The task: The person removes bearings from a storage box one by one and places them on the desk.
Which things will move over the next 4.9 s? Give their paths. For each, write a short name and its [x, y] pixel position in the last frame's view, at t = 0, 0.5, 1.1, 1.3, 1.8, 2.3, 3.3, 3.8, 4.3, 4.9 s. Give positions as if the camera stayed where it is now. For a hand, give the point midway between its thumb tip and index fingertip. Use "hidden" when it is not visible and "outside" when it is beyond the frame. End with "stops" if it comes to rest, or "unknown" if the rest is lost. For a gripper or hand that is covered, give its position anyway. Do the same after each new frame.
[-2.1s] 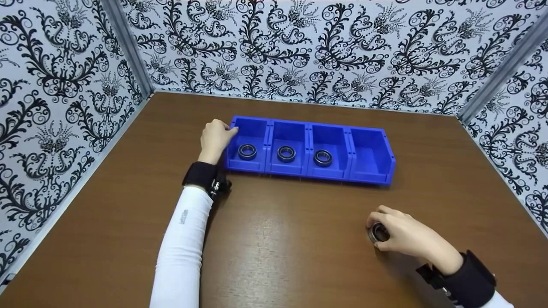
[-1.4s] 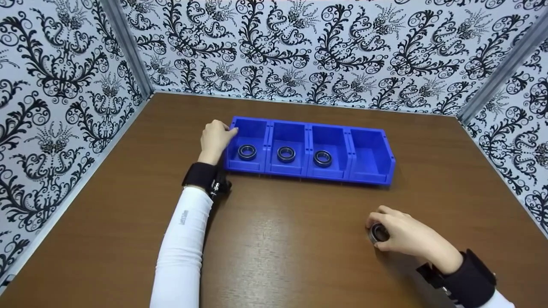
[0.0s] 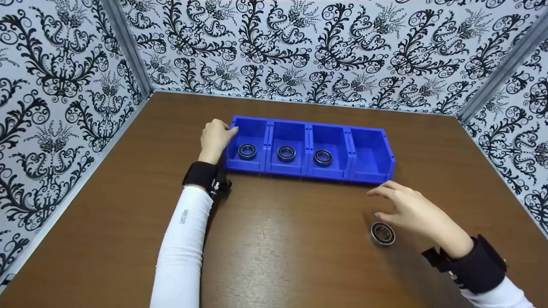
right hand: [374, 207] [369, 192] [361, 174] [357, 169] [351, 160] [344, 150] [331, 142] [326, 145] [321, 151] [320, 158]

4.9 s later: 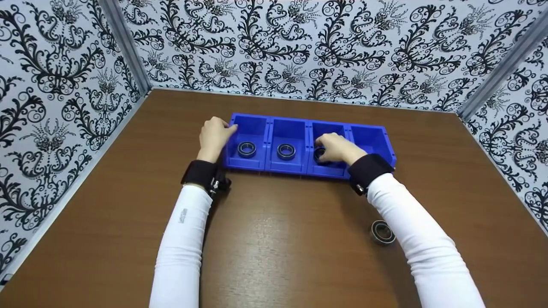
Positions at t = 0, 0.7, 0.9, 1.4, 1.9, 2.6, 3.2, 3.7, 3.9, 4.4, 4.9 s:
black and silver ball bearing: [322, 156] [320, 153] [320, 153] [319, 153] [319, 152] [320, 152] [321, 151] [323, 148] [324, 147] stops

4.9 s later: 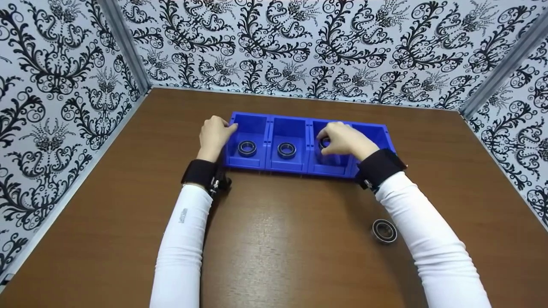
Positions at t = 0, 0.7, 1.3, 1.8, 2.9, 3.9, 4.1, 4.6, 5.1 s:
black and silver ball bearing: [326, 142] [327, 140] [328, 139] [328, 138] [331, 139] [332, 148] [332, 151] [331, 158] [331, 167]
right hand: [322, 148] [323, 145] [324, 143] [324, 143] [328, 145] [328, 156] [328, 159] [327, 167] [327, 174]

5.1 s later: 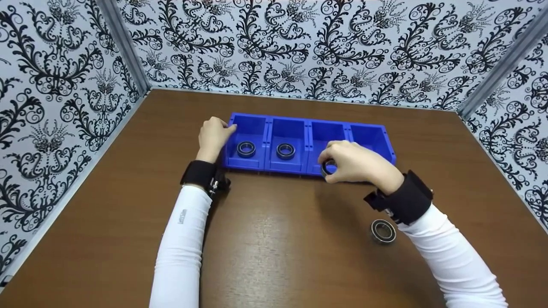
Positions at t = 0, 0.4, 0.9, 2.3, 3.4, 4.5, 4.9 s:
black and silver ball bearing: [330, 168] [331, 173] [332, 180] [333, 203] [329, 222] [327, 227] [328, 226]
right hand: [326, 174] [328, 180] [330, 187] [332, 211] [328, 228] [326, 233] [326, 233]

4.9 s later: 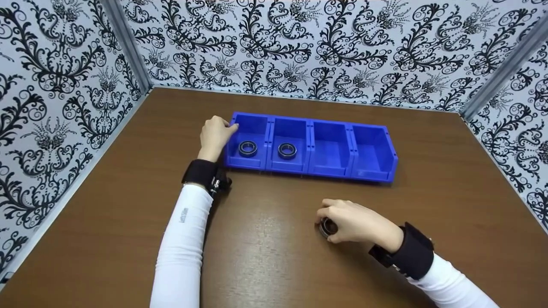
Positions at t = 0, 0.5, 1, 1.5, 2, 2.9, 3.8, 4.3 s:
right hand: [327, 233] [327, 234] [327, 234] [328, 234] [327, 234] [328, 214] [355, 179] [372, 163]

